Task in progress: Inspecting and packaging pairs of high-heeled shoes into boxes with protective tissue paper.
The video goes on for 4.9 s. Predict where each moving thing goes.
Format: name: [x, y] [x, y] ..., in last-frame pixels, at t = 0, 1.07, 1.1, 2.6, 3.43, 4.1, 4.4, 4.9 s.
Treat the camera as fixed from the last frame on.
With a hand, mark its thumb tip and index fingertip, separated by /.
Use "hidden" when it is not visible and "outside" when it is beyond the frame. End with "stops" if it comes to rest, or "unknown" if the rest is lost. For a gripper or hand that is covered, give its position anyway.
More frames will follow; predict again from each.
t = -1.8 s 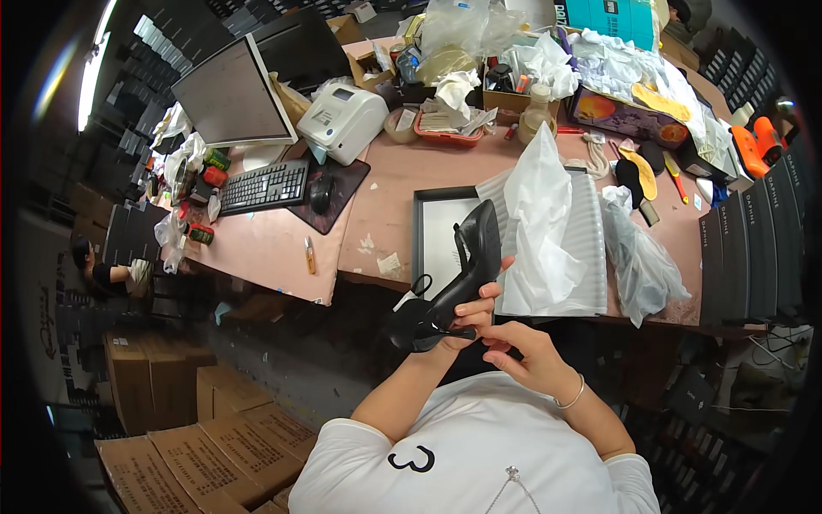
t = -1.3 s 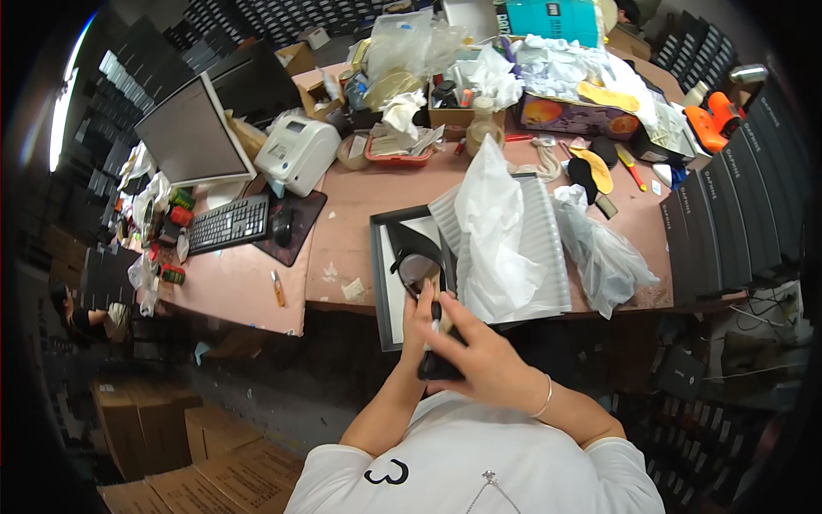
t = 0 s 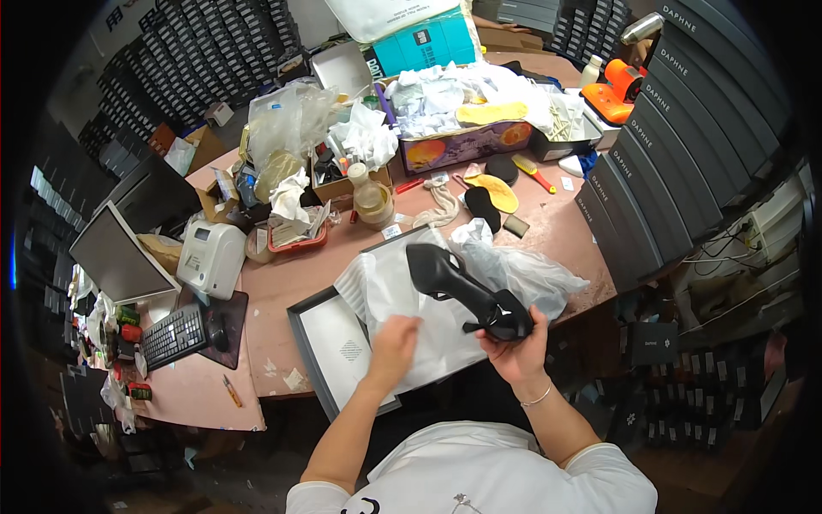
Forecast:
black high-heeled shoe: [469, 293] [328, 319] stops
black high-heeled shoe: [529, 276] [418, 282] [420, 274] [408, 374] [393, 370] [386, 368] [363, 362] [357, 370]
white translucent shoe bag: [417, 302] [324, 359] stops
white translucent shoe bag: [529, 274] [418, 284] [422, 291] [444, 270] stops
white toe insert: hidden hidden hidden hidden hidden hidden [357, 351] [389, 318]
left hand: [410, 334]/[408, 322] [436, 367]/[398, 324] [413, 362]/[393, 326] [418, 328]/[440, 331] [343, 367]/[391, 348] [353, 368]/[385, 352] [330, 358]/[369, 347] [331, 351]/[353, 341]
right hand: [531, 311]/[497, 305] [425, 336]/[440, 317] [429, 335]/[444, 306] [466, 354]/[462, 325] [396, 389]/[381, 345] [381, 379]/[362, 328] [407, 349]/[399, 312] [363, 361]/[369, 357]

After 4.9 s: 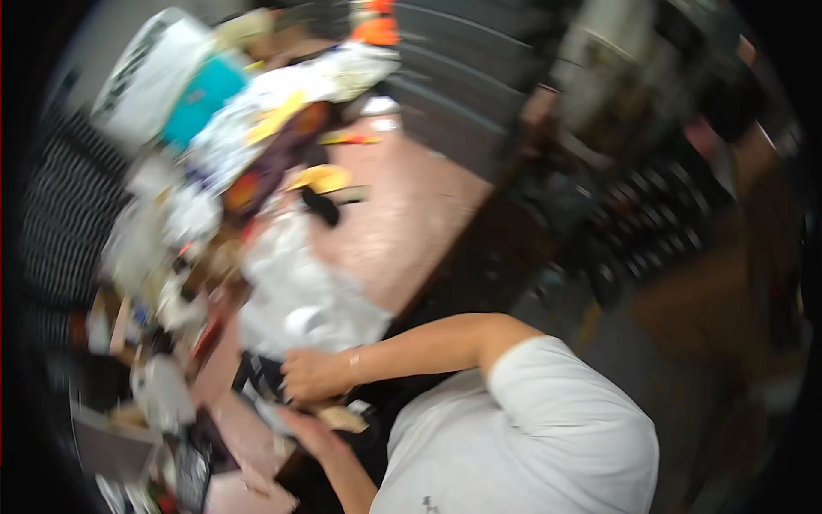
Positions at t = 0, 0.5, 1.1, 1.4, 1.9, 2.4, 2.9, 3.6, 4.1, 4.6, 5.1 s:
black high-heeled shoe: [315, 405] [275, 389] [325, 415] [327, 426] [306, 396] [313, 398] [309, 395] [314, 402] [321, 411] [308, 402] [322, 407]
white translucent shoe bag: [293, 276] [293, 276] [293, 276] [293, 276] [293, 276] [297, 280] [265, 296] stops
crumpled tissue wad: hidden hidden hidden [263, 358] [263, 358] [263, 358] [263, 358] [263, 358] [263, 358] [309, 397] [307, 393]
white toe insert: [297, 346] [302, 301] [307, 318] [307, 318] [304, 306] [316, 309] [306, 386] [296, 381] [306, 389] [290, 382] [306, 381]
left hand: [276, 405]/[289, 384] [261, 394]/[276, 382] [271, 419]/[282, 389] [285, 440]/[299, 405] [271, 402]/[300, 369] [279, 401]/[306, 372] [300, 390]/[297, 378] [292, 393]/[318, 375] [300, 403]/[329, 385] [286, 397]/[308, 374] [304, 402]/[340, 383]
right hand: [301, 396]/[304, 390] [292, 352]/[297, 345] [274, 422]/[292, 411] [304, 435]/[309, 428] [329, 311]/[324, 306] [327, 322]/[329, 315] [332, 389]/[317, 382] [308, 333]/[291, 329] [312, 355]/[273, 333] [321, 394]/[296, 382] [317, 397]/[289, 364]

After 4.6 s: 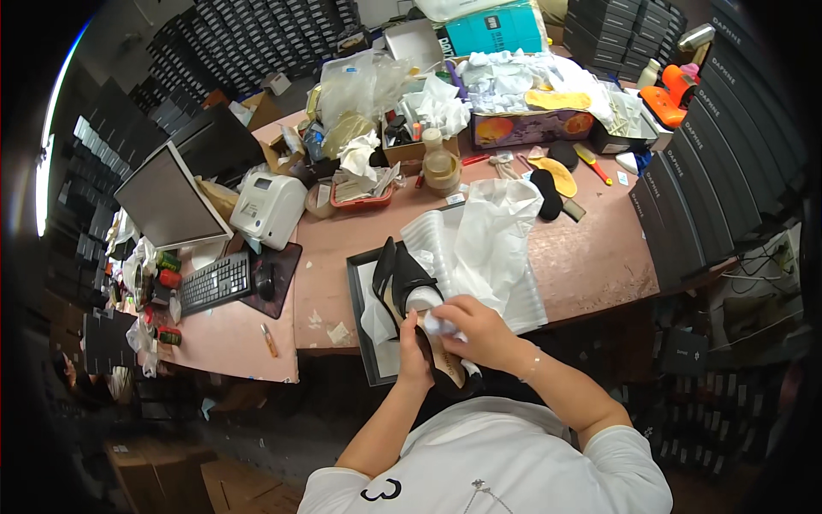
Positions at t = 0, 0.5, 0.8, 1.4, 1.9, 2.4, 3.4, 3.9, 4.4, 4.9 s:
black high-heeled shoe: [385, 280] [385, 280] [385, 280] [395, 289] [365, 257] [411, 324] [420, 292] [437, 247] [446, 294] [434, 330]
black high-heeled shoe: [433, 328] [440, 341] [479, 303] [462, 283] [460, 274] [473, 323] [474, 261] stops
black cleaning pad: [547, 194] [547, 194] [547, 194] [547, 194] [547, 194] [547, 194] [543, 184] [566, 162] [451, 281] [448, 299]
crumpled tissue wad: [439, 325] [438, 320] [474, 276] [462, 265] [459, 254] hidden hidden hidden hidden hidden
white toe insert: [423, 299] [438, 310] hidden hidden hidden hidden hidden hidden hidden hidden
left hand: [413, 309]/[443, 306] [420, 324]/[460, 334] [445, 317]/[455, 314] [392, 320]/[404, 312] [363, 273]/[365, 254] [404, 315]/[421, 306] [406, 285]/[418, 287] [432, 275]/[437, 263] [448, 319]/[449, 300] [399, 294]/[437, 307]
right hand: [447, 330]/[440, 305] [441, 330]/[442, 287] [478, 278]/[476, 263] [477, 312]/[459, 304] [472, 287]/[462, 279] [484, 307]/[464, 312] [529, 203]/[543, 190] [566, 164]/[568, 147] [486, 288]/[463, 271] [477, 314]/[454, 297]

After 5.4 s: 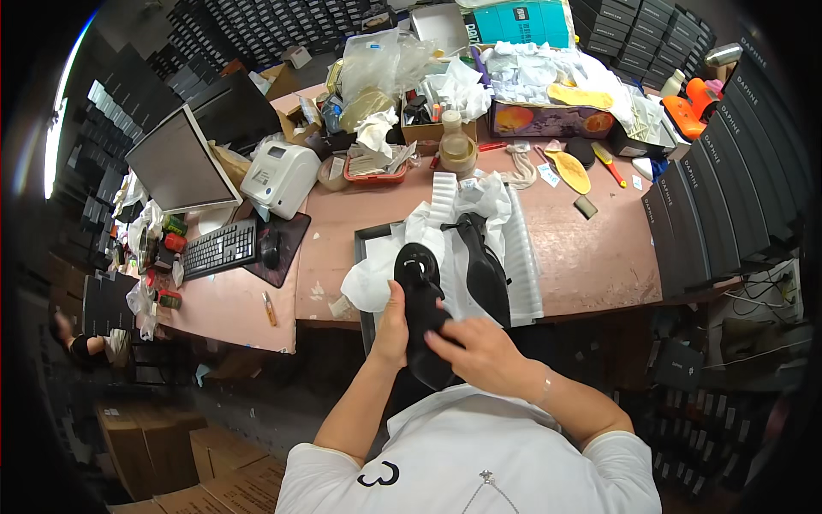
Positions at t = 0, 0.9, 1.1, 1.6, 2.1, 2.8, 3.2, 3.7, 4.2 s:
black high-heeled shoe: [423, 315] [417, 307] [442, 304] [457, 313] [427, 341] [601, 281] [606, 300] [539, 353] [457, 252]
black high-heeled shoe: [483, 267] [503, 268] [502, 292] [514, 296] [607, 249] stops
white translucent shoe bag: [484, 206] [484, 206] [484, 206] [484, 206] [484, 206] [488, 236] [550, 60] [454, 213] [452, 222]
black cleaning pad: [434, 328] [551, 200] stops
left hand: [379, 282]/[429, 294] [372, 268]/[422, 281] [393, 265]/[446, 281] [415, 270]/[466, 291] [447, 364]/[446, 347] [477, 181]/[476, 175] [577, 130]/[546, 140] [447, 252]/[455, 235] [463, 351]/[493, 336]
right hand: [469, 359]/[443, 339] [512, 288]/[515, 245] [522, 323]/[518, 271] [537, 333]/[538, 283] [540, 291]/[533, 253] [615, 364]/[577, 297] [632, 355]/[593, 293] [584, 427]/[533, 368] [458, 301]/[455, 264]

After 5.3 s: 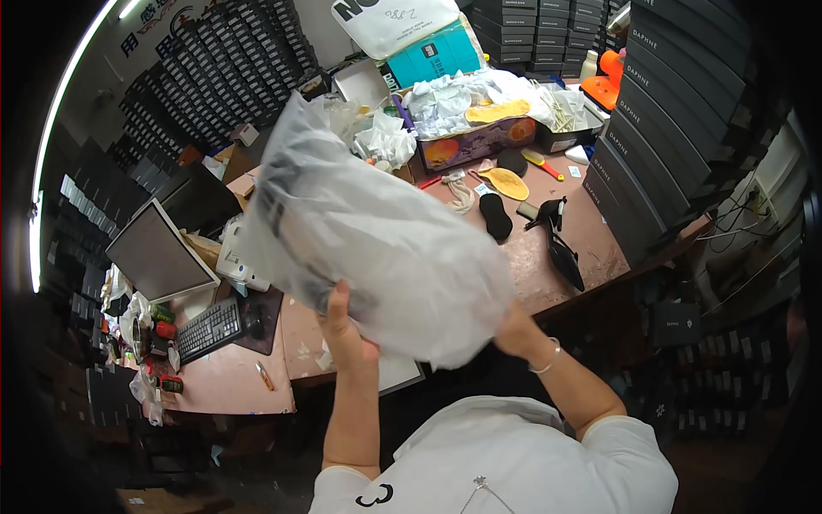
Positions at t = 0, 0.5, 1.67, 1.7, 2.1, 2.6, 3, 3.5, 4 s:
black high-heeled shoe: [302, 231] [574, 270] hidden hidden hidden hidden hidden hidden hidden
black high-heeled shoe: [559, 242] [559, 242] [566, 231] [563, 228] [452, 278] [450, 294] [473, 307] [478, 312] [458, 316]
white translucent shoe bag: [372, 244] [548, 264] hidden hidden hidden hidden hidden hidden hidden
white ribbed foam sheet: hidden [392, 280] [438, 288] [438, 285] [420, 279] stops
left hand: [358, 288]/[356, 269] [423, 329]/[381, 302] [455, 306]/[447, 290] [456, 298]/[448, 282] [473, 315]/[463, 285] [473, 334]/[464, 312] [462, 334]/[451, 304] [468, 347]/[472, 323] [459, 326]/[470, 306]
right hand: [483, 288]/[472, 259] [561, 277]/[553, 258] [557, 270]/[570, 255] [555, 272]/[567, 257] [476, 344]/[481, 322] [473, 354]/[477, 334] [498, 360]/[507, 297] [484, 321]/[489, 296] [500, 333]/[499, 315]

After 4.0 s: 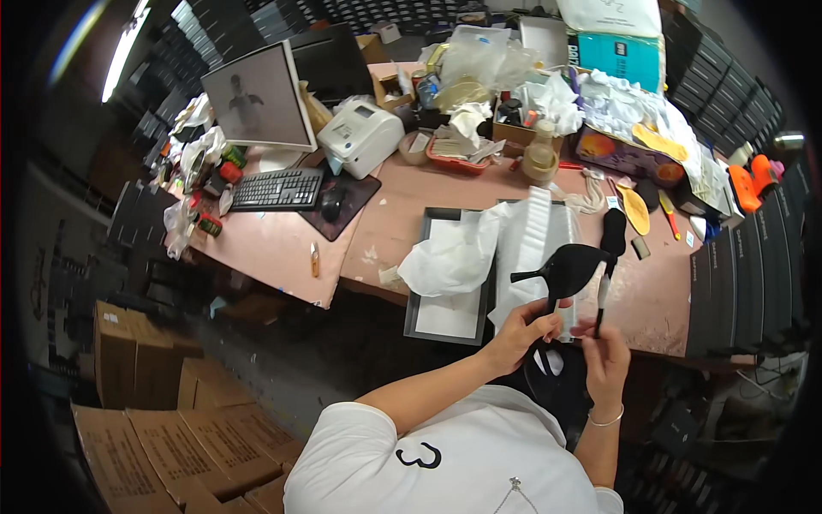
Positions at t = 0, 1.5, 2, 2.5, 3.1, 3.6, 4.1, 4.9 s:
black high-heeled shoe: [563, 308] [387, 281] [372, 288] [409, 321] [457, 325] [650, 304] [592, 322] [501, 246]
white translucent shoe bag: [452, 257] [452, 257] [452, 257] [452, 257] [452, 257] [497, 169] [509, 199] [501, 241]
left hand: [559, 318]/[570, 303] [413, 361]/[415, 357] [380, 335]/[383, 326] [396, 326]/[416, 305] [457, 255]/[465, 253] [469, 129]/[473, 140] [469, 208]/[483, 180] [458, 333]/[474, 315]
right hand: [583, 344]/[592, 328] [403, 329]/[410, 281] [396, 344]/[399, 307] [428, 393]/[431, 321] [513, 358]/[494, 305] [659, 344]/[628, 320] [626, 387]/[575, 333] [481, 276]/[475, 262]

